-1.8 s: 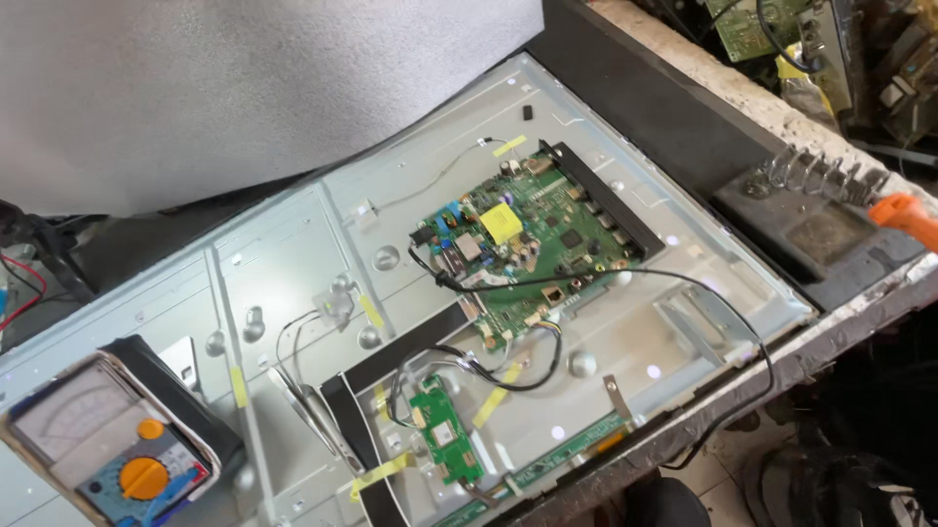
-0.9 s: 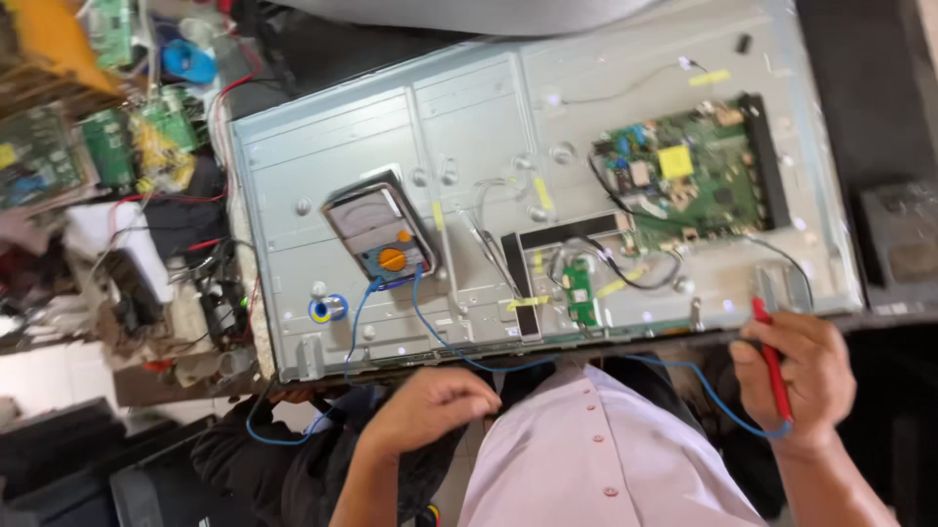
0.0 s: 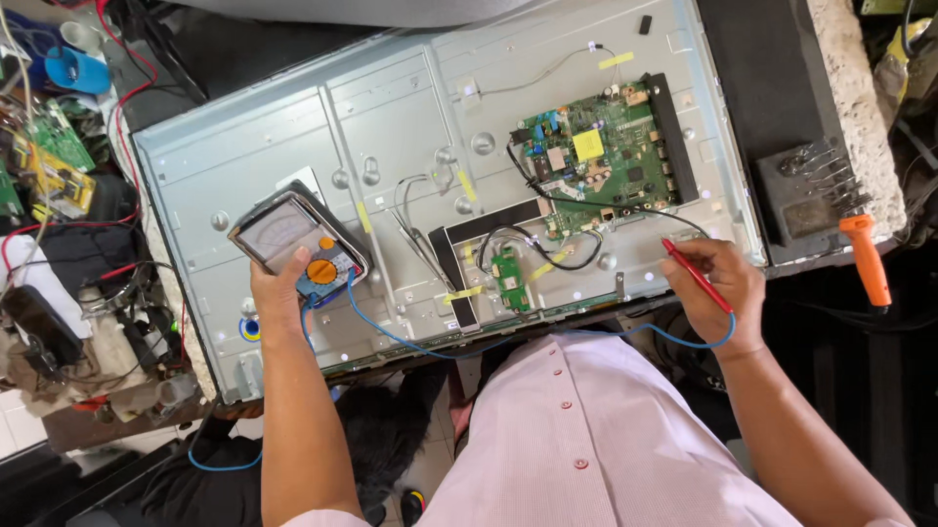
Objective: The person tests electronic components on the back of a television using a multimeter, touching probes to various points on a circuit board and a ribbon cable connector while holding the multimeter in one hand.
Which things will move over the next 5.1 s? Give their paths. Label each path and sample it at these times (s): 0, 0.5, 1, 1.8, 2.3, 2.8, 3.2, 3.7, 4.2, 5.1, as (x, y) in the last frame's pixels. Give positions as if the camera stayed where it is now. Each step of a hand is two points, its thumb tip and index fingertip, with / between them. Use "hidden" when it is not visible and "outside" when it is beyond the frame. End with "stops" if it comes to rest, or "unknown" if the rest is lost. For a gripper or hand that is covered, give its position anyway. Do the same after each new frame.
analog multimeter with orange dial: (300, 246) (302, 249) (312, 236) (201, 248) (268, 218) (288, 220) (291, 228) (292, 224) (287, 227) (282, 220)
red test probe with blue lead: (698, 277) (625, 251) (615, 249) (625, 253) (635, 255) (617, 248) (601, 212) (621, 210) (583, 262) (324, 253)
black power cord: (623, 208) (623, 208) (623, 208) (623, 208) (623, 208) (623, 208) (618, 176) (608, 181) (621, 198) (621, 198)
left hand: (310, 249)/(274, 235) (312, 252)/(281, 243) (327, 232)/(299, 225) (215, 253)/(163, 240) (279, 229)/(244, 209) (297, 225)/(258, 207) (300, 235)/(269, 216) (301, 230)/(275, 213) (291, 249)/(276, 229) (281, 236)/(286, 232)
right hand: (666, 264)/(682, 247) (599, 242)/(597, 234) (595, 241)/(598, 228) (599, 245)/(604, 230) (608, 250)/(615, 236) (593, 243)/(599, 230) (585, 205)/(589, 191) (599, 197)/(593, 186) (547, 249)/(537, 238) (322, 246)/(330, 242)

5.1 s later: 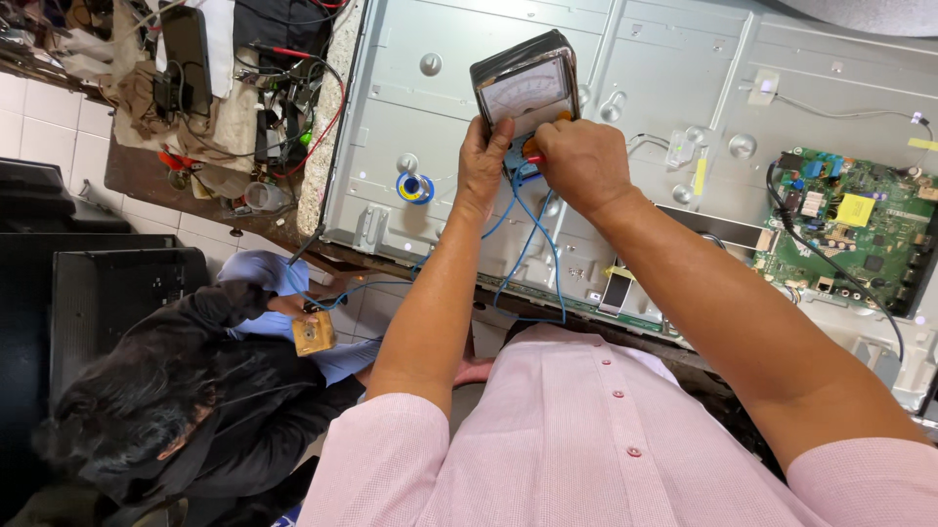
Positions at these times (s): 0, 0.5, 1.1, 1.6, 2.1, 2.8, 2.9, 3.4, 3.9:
red test probe with blue lead: (535, 155) (661, 242) (915, 347) (898, 357) (828, 329) (929, 353) (922, 354) (897, 368) (933, 352)
black power cord: (838, 269) (838, 269) (838, 269) (838, 269) (838, 269) (830, 278) (825, 280) (803, 304) (840, 292)
left hand: (516, 115)/(512, 112) (513, 113)/(503, 92) (527, 117)/(515, 90) (529, 114)/(522, 90) (517, 117)/(510, 93) (524, 119)/(514, 93) (526, 124)/(508, 98) stops
right hand: (537, 147)/(551, 149) (651, 237)/(628, 217) (903, 326)/outside (879, 322)/(886, 322) (806, 306)/(820, 296) (898, 332)/(931, 320) (897, 337)/(924, 322) (866, 350)/(879, 334) (897, 329)/(916, 310)

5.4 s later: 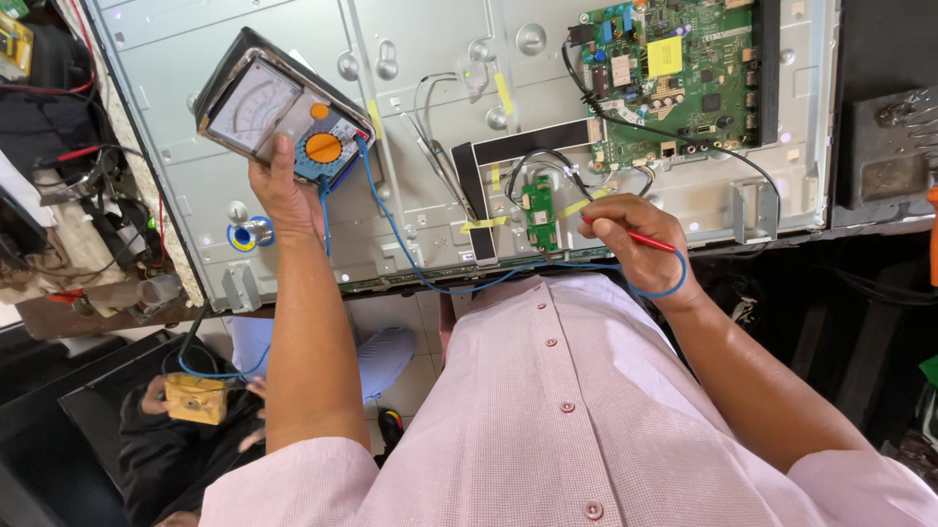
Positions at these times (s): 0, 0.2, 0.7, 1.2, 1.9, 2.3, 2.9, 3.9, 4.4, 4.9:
red test probe with blue lead: (633, 236) (613, 233) (588, 222) (578, 218) (582, 213) (582, 213) (582, 208) (580, 211) (580, 212) (574, 221)
left hand: (284, 130)/(262, 111) (284, 130)/(264, 112) (288, 130)/(268, 112) (289, 129)/(271, 114) (290, 136)/(280, 118) (290, 136)/(281, 117) (290, 137)/(280, 116) (241, 153)/(266, 113) stops
right hand: (592, 226)/(587, 214) (577, 226)/(579, 208) (557, 217)/(558, 202) (549, 214)/(548, 201) (550, 213)/(550, 202) (550, 213)/(550, 199) (548, 211)/(549, 200) (548, 212)/(548, 202) (548, 213)/(547, 203) (544, 220)/(539, 211)

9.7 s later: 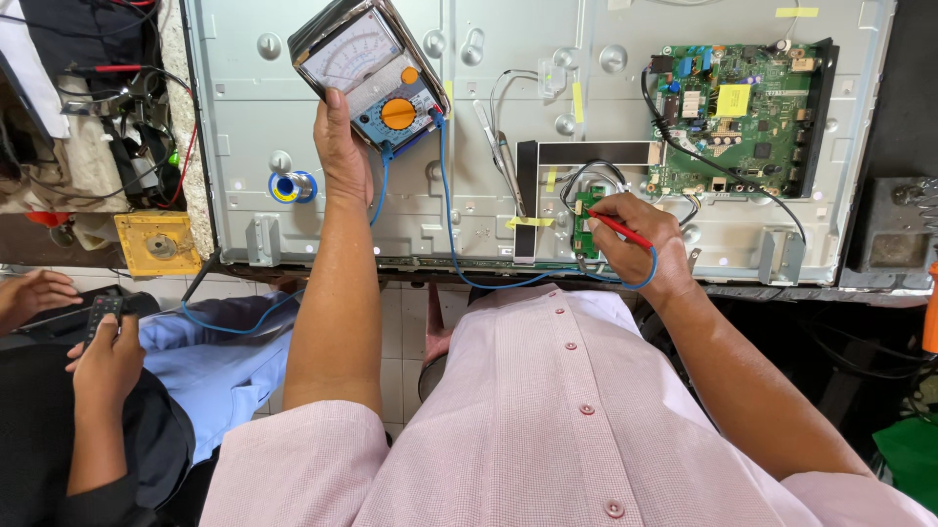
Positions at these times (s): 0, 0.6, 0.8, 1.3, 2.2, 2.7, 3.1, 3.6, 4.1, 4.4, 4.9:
red test probe with blue lead: (620, 230) (625, 228) (624, 226) (624, 226) (625, 227) (623, 227) (623, 230) (621, 230) (621, 230) (622, 229) (638, 235)

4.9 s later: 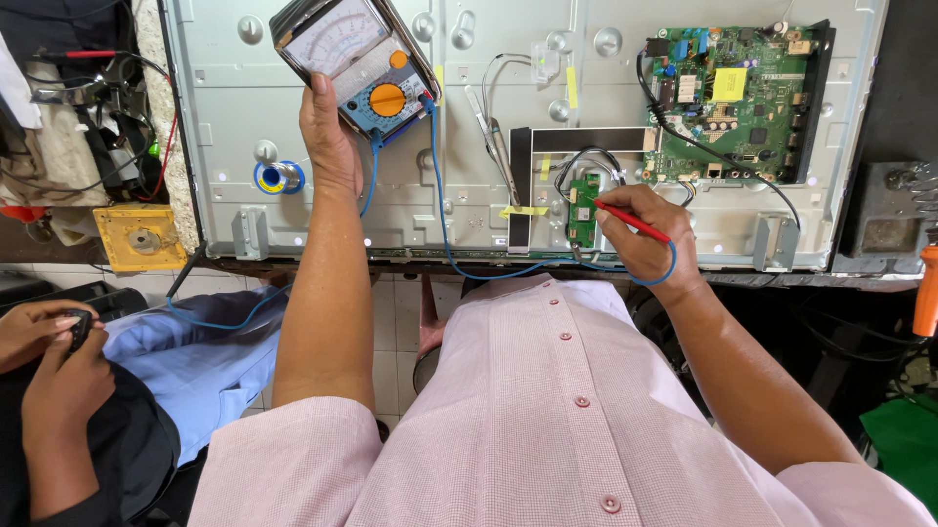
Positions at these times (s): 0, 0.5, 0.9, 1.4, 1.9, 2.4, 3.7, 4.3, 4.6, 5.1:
red test probe with blue lead: (633, 222) (651, 240) (646, 243) (648, 238) (637, 250) (632, 258) (609, 238) stops
right hand: (602, 216)/(600, 203) (618, 231)/(621, 216) (613, 231)/(617, 215) (614, 225)/(620, 212) (608, 239)/(614, 221) (603, 246)/(604, 225) (585, 226)/(582, 212) stops

